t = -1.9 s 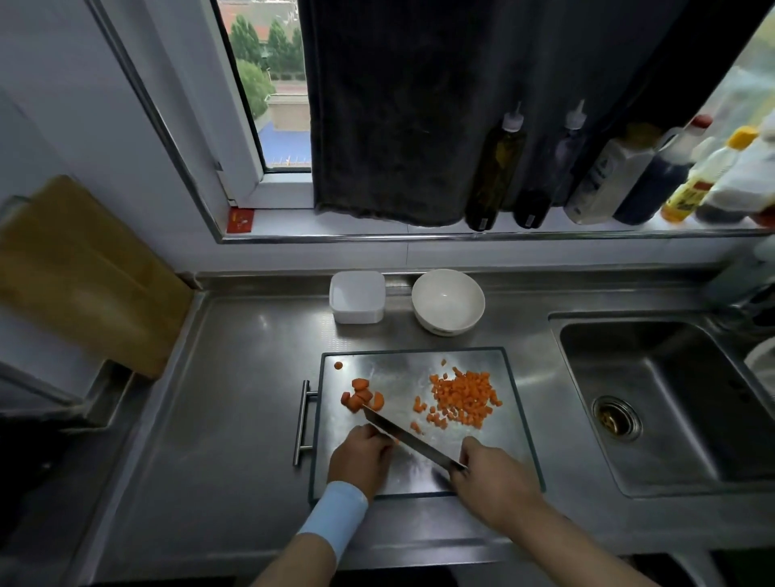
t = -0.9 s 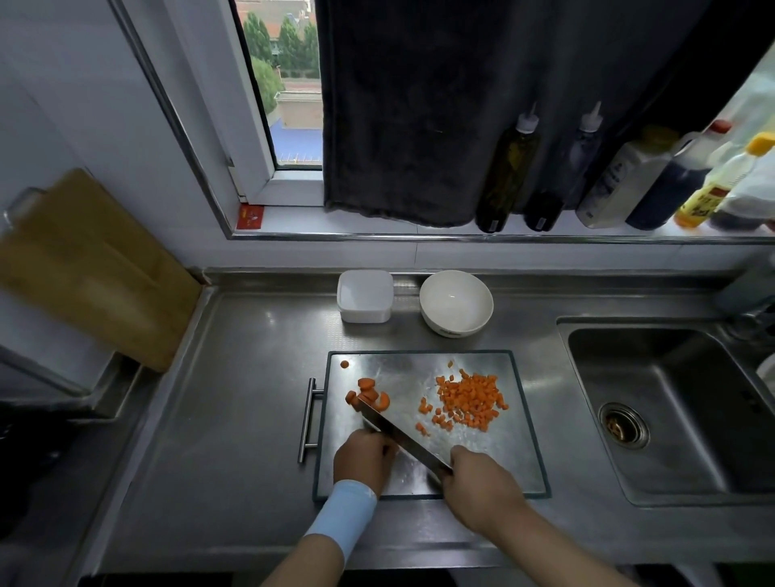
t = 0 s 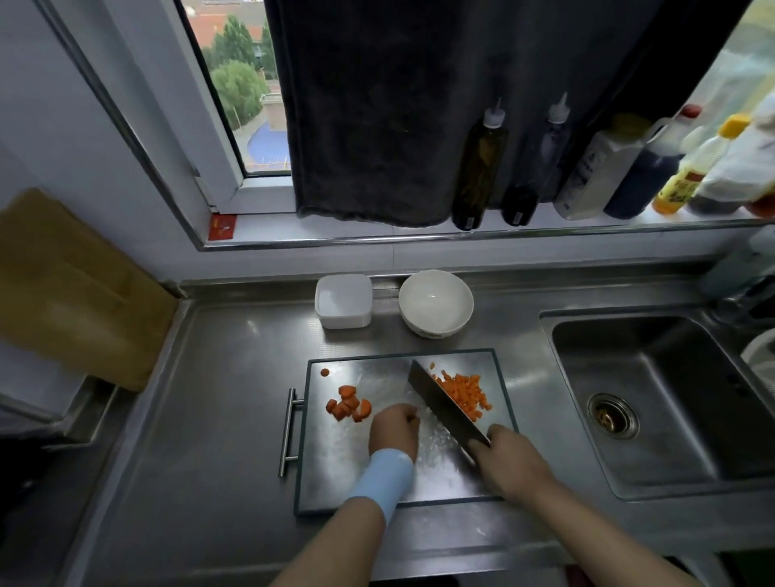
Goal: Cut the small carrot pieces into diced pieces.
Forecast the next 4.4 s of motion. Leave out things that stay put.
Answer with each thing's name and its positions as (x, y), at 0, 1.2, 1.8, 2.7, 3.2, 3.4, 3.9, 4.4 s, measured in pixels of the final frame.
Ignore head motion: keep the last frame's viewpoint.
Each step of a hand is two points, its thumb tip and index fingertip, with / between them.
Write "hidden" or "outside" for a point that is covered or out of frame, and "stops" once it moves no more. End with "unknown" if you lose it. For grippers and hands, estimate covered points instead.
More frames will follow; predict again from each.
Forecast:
kitchen cleaver: (451, 411) (481, 417) (399, 386) (387, 387) (390, 390) (391, 390) (409, 402) (410, 402)
small carrot piece: hidden hidden hidden hidden hidden (368, 408) (392, 436) (399, 433)
left hand: (410, 416)/(418, 412) (434, 375)/(454, 367) (334, 396)/(344, 382) (337, 383)/(344, 386) (329, 386)/(339, 385) (369, 414)/(376, 409) (373, 409)/(378, 404) (402, 427)/(400, 423)
right hand: (468, 438)/(478, 450) (499, 424)/(492, 406) (417, 405)/(419, 407) (404, 417)/(406, 423) (403, 419)/(408, 423) (405, 420)/(410, 421) (424, 431)/(428, 436) (425, 430)/(427, 439)

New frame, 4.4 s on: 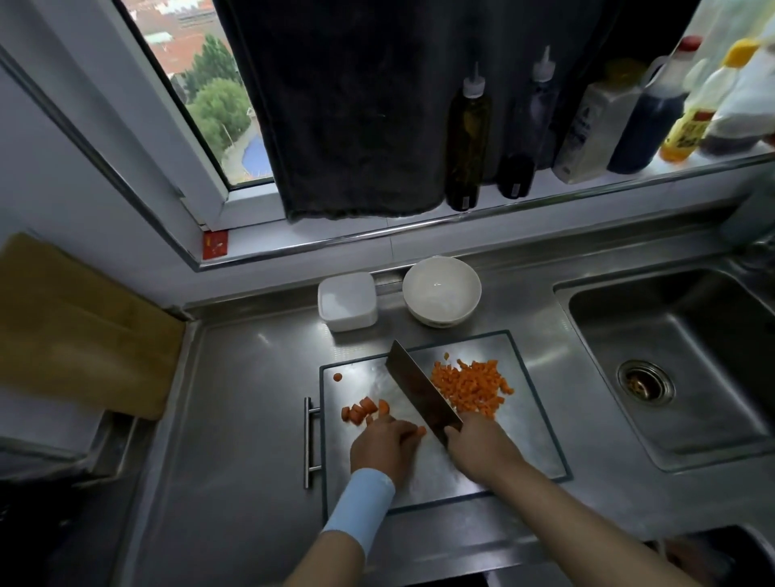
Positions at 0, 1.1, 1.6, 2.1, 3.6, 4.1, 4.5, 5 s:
kitchen cleaver: (426, 397) (430, 403) (434, 406) (434, 412) (416, 394) (452, 369) (428, 395) (438, 392)
small carrot piece: (419, 431) (432, 427) (434, 423) (431, 427) hidden hidden hidden hidden
left hand: (421, 424)/(419, 420) (427, 434)/(430, 429) (428, 431)/(430, 425) (429, 434)/(434, 428) (427, 428)/(430, 430) (419, 394)/(422, 382) (370, 411)/(375, 400) (395, 428)/(399, 418)
right hand: (445, 425)/(449, 433) (453, 425)/(453, 431) (459, 427)/(460, 433) (465, 434)/(465, 434) (441, 422)/(444, 428) (469, 393)/(473, 401) (447, 417)/(451, 430) (458, 414)/(462, 422)

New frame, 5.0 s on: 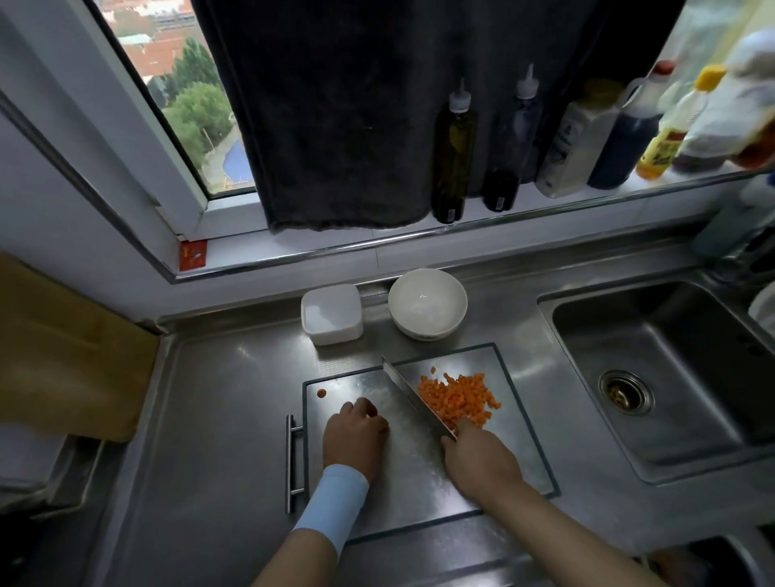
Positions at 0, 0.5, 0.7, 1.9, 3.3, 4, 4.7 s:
kitchen cleaver: (425, 408) (418, 409) (417, 410) (412, 429) (420, 404) (418, 415) (405, 418)
left hand: (381, 445)/(386, 435) (402, 447)/(409, 439) (401, 445)/(408, 438) (406, 448)/(412, 439) (410, 442)/(404, 419) (411, 438)/(416, 432) (408, 434)/(415, 428)
right hand: (445, 431)/(451, 439) (442, 433)/(444, 441) (436, 436)/(438, 443) (444, 456)/(442, 452) (443, 428)/(448, 439) (443, 438)/(448, 449) (438, 447)/(437, 447)

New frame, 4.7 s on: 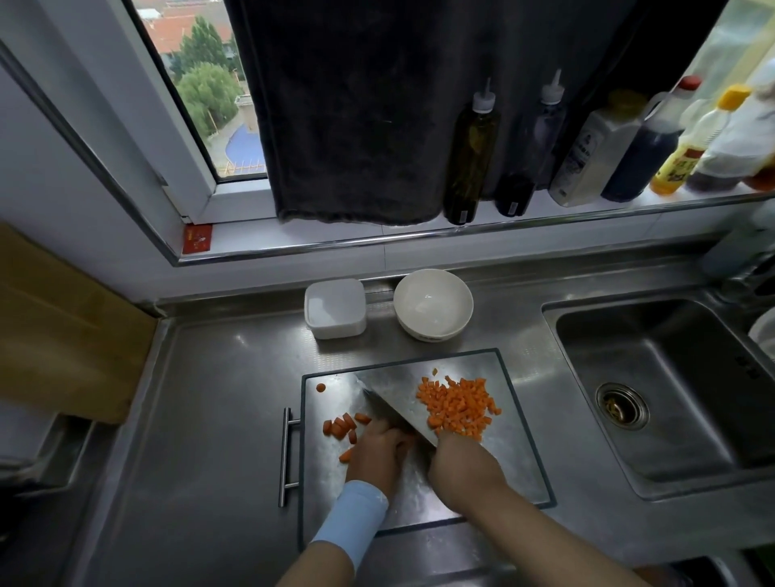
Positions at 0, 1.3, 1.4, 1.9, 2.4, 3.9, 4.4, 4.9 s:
kitchen cleaver: (404, 419) (409, 429) (411, 428) (399, 419) (407, 426) (417, 403) stops
left hand: (407, 436)/(414, 430) (402, 434)/(407, 434) (402, 435)/(408, 435) (402, 439)/(407, 438) (399, 441)/(403, 441) (397, 452)/(402, 441) (399, 427)/(403, 421) (402, 429)/(407, 418)
right hand: (437, 451)/(435, 450) (439, 458)/(438, 460) (438, 458)/(438, 460) (425, 448)/(426, 453) (434, 457)/(436, 461) (437, 429)/(440, 439) stops

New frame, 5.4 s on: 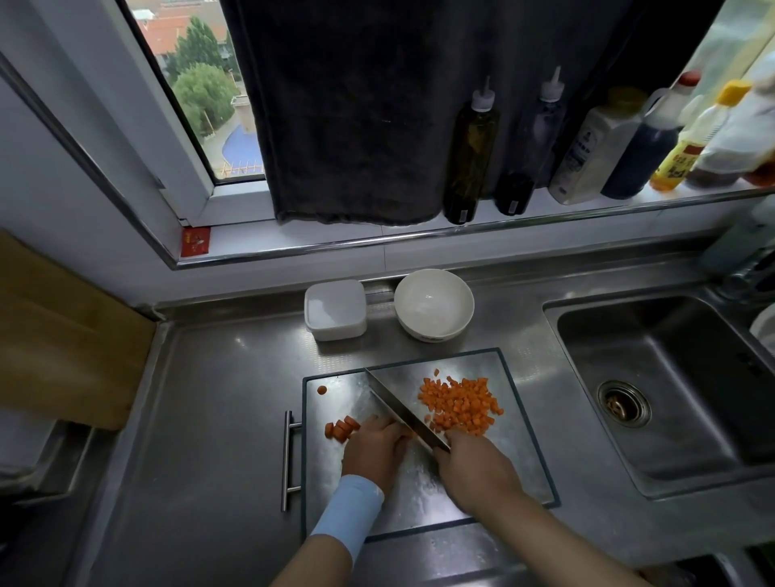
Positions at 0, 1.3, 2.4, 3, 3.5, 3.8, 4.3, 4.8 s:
kitchen cleaver: (413, 419) (414, 423) (421, 398) (416, 415) (413, 428) (400, 409) (415, 426) (409, 418)
right hand: (436, 443)/(438, 452) (454, 459)/(448, 460) (440, 423)/(447, 438) (441, 440)/(443, 451) (456, 461)/(449, 452) (431, 441)/(430, 442) (447, 457)/(444, 459) (436, 448)/(436, 452)

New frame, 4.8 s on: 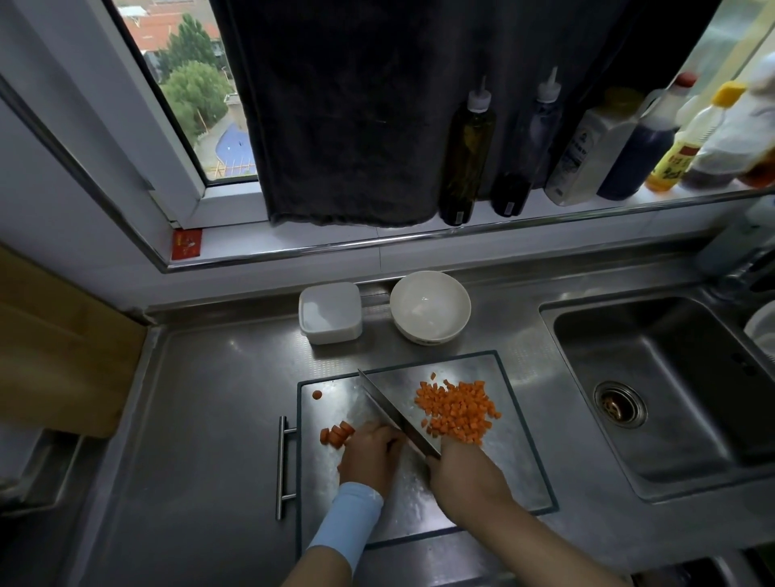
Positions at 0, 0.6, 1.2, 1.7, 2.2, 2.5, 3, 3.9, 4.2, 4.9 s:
kitchen cleaver: (406, 424) (397, 417) (406, 428) (425, 402) (418, 404) (385, 416) (399, 414) (401, 421) (399, 417) (410, 389)
left hand: (397, 437)/(405, 433) (397, 443)/(404, 439) (396, 434)/(402, 435) (407, 418)/(415, 413) (311, 441)/(330, 433) (344, 466)/(350, 455) (380, 455)/(384, 449) (389, 428)/(400, 414) (389, 425)/(398, 414) (395, 422)/(402, 412)
right hand: (433, 454)/(433, 458) (424, 450)/(423, 450) (437, 464)/(434, 465) (447, 435)/(450, 449) (437, 433)/(438, 453) (405, 442)/(412, 456) (416, 449)/(422, 454) (425, 450)/(427, 453) (421, 454)/(425, 459) (427, 417)/(430, 429)

